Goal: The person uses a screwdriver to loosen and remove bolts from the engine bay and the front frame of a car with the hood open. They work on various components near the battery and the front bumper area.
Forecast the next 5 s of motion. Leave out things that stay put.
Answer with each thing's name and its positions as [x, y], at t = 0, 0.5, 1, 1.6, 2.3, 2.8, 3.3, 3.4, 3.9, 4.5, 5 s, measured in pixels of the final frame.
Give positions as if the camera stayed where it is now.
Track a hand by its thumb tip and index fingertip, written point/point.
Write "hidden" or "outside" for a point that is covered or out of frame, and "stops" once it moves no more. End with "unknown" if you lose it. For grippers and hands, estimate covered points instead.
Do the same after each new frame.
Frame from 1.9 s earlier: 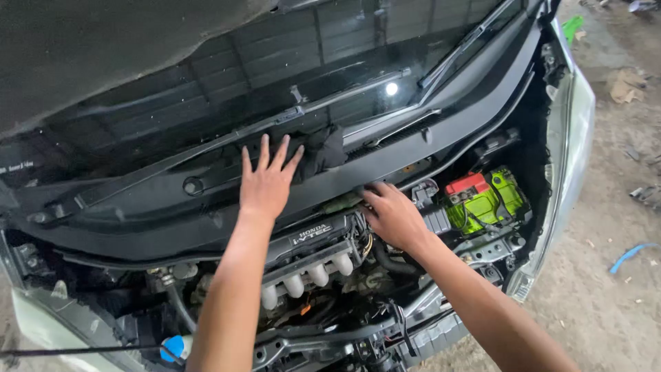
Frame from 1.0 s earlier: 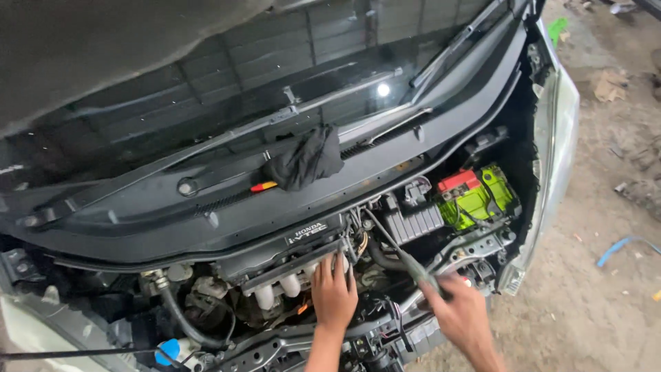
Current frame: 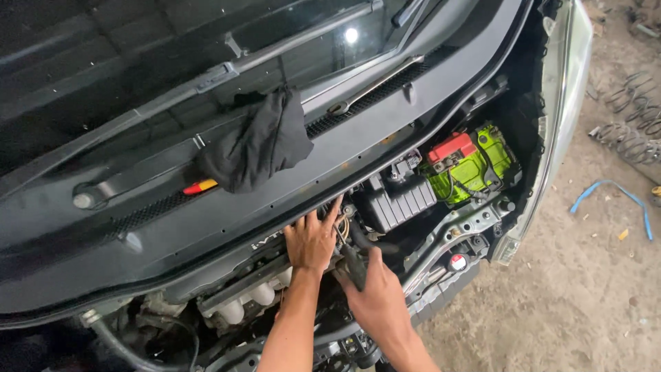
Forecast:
green-handled screwdriver: [350, 256] [362, 250] [360, 245] [351, 244] [351, 239] [348, 237] [348, 236] [347, 236] [351, 239] stops
left hand: [333, 225]/[340, 195] [334, 221]/[337, 204] [335, 215]/[336, 199] [340, 215]/[336, 196] [336, 225]/[336, 197] [338, 223]/[337, 198] [333, 221]/[338, 197] [336, 225]/[337, 197] [342, 227]/[337, 197] [355, 241]/[335, 197] [346, 219]/[337, 196]
right hand: [340, 275]/[361, 260] [365, 253]/[373, 272] [354, 255]/[365, 256] [354, 249]/[364, 263] [347, 251]/[364, 231] [352, 257]/[356, 235] [343, 250]/[350, 230] [346, 263]/[356, 228] [346, 249]/[356, 244] [346, 253]/[355, 240] [356, 253]/[359, 250]

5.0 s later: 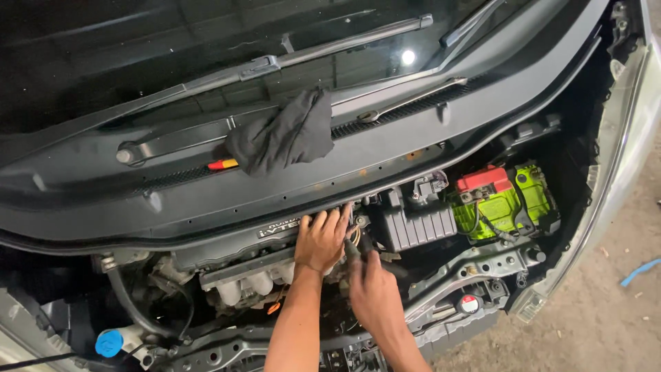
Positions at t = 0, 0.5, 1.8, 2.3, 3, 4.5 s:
green-handled screwdriver: [352, 249] [351, 253] [374, 254] [361, 239] stops
right hand: [355, 262]/[360, 260] [340, 273]/[371, 250] [379, 276]/[381, 266] [358, 242]/[373, 250] [361, 236]/[363, 258] [364, 238]/[355, 242]

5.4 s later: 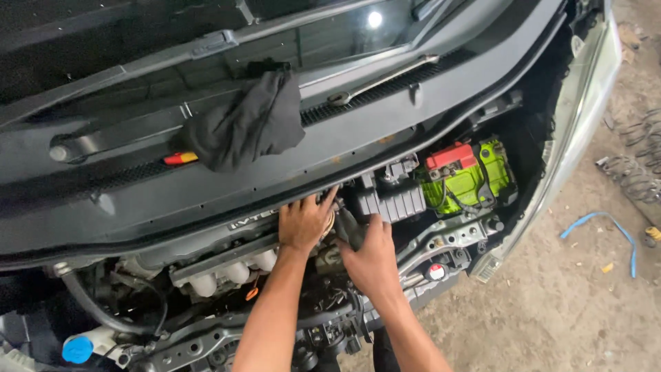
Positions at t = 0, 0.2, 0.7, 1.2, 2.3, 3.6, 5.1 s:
green-handled screwdriver: [348, 222] [344, 218] [342, 215] [342, 212] [374, 212] [370, 207] [372, 258]
left hand: [332, 205]/[337, 183] [330, 204]/[334, 184] [331, 201]/[333, 183] [335, 206]/[333, 183] [354, 193]/[359, 181] [353, 172]/[350, 168] [328, 216]/[332, 198]
right hand: [339, 241]/[362, 227] [351, 221]/[349, 244] [328, 234]/[353, 228] [348, 211]/[350, 237] [379, 221]/[377, 223] [364, 221]/[390, 199] [380, 275]/[381, 257]

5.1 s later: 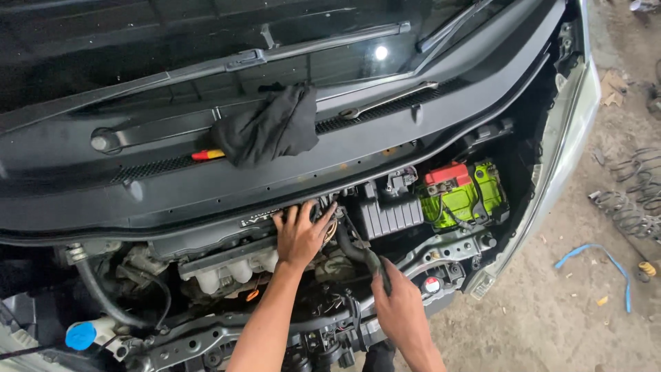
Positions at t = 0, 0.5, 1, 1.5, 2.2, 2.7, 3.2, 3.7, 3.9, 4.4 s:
green-handled screwdriver: [371, 258] [366, 252] [355, 204] [342, 190] [347, 191] [345, 200] [343, 201] [335, 201] [337, 197] [351, 199]
left hand: [331, 221]/[336, 204] [329, 222]/[345, 209] [336, 214]/[337, 211] [335, 211]/[336, 209] [340, 214]/[336, 208] [341, 212]/[335, 208] [339, 211]/[335, 210] [330, 211]/[328, 220] [330, 212]/[332, 214] [342, 210]/[336, 209]
right hand: [378, 273]/[379, 259] [369, 269]/[372, 253] [350, 221]/[364, 211] [333, 191]/[340, 171] [342, 192]/[345, 173] [341, 204]/[341, 183] [343, 202]/[338, 181] [333, 198]/[328, 183] [337, 198]/[332, 172] [353, 202]/[352, 183]

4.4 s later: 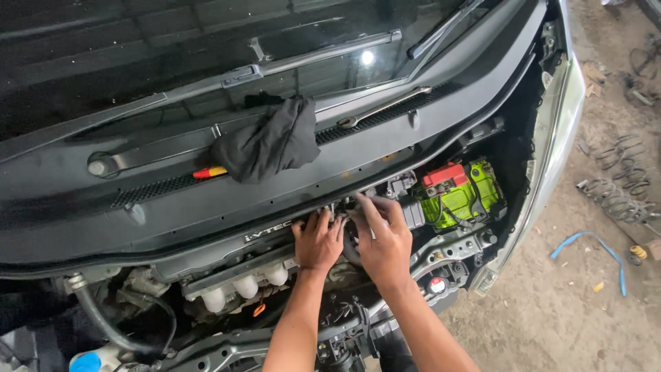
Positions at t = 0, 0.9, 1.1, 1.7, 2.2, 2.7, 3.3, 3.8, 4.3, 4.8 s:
green-handled screwdriver: [357, 209] [400, 229] [449, 229] [452, 204] [437, 193] [436, 177] [440, 188] [449, 181] [446, 192] [448, 191]
left hand: [345, 219]/[339, 218] [351, 224]/[350, 223] [387, 225]/[383, 216] [401, 194]/[398, 180] stops
right hand: [359, 211]/[358, 193] [401, 238]/[408, 218] [455, 245]/[463, 222] [452, 221]/[460, 199] [437, 202]/[451, 198] [441, 187]/[443, 194] [453, 222]/[443, 204] [462, 213]/[451, 201] [441, 198]/[456, 203] [441, 196]/[454, 191]

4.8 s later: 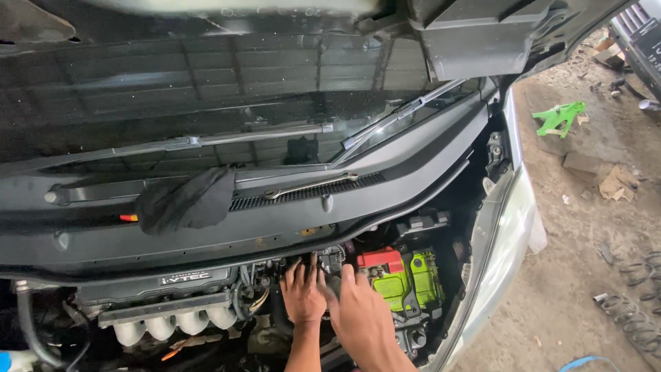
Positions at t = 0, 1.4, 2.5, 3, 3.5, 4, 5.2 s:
green-handled screwdriver: [334, 282] [347, 290] [340, 270] [339, 270] [337, 265] [339, 263] [347, 257]
right hand: [320, 286]/[344, 282] [344, 299]/[343, 287] [357, 281]/[356, 282] [332, 274]/[352, 286] [327, 281]/[344, 266] [331, 263]/[343, 255] [339, 258]/[356, 263]

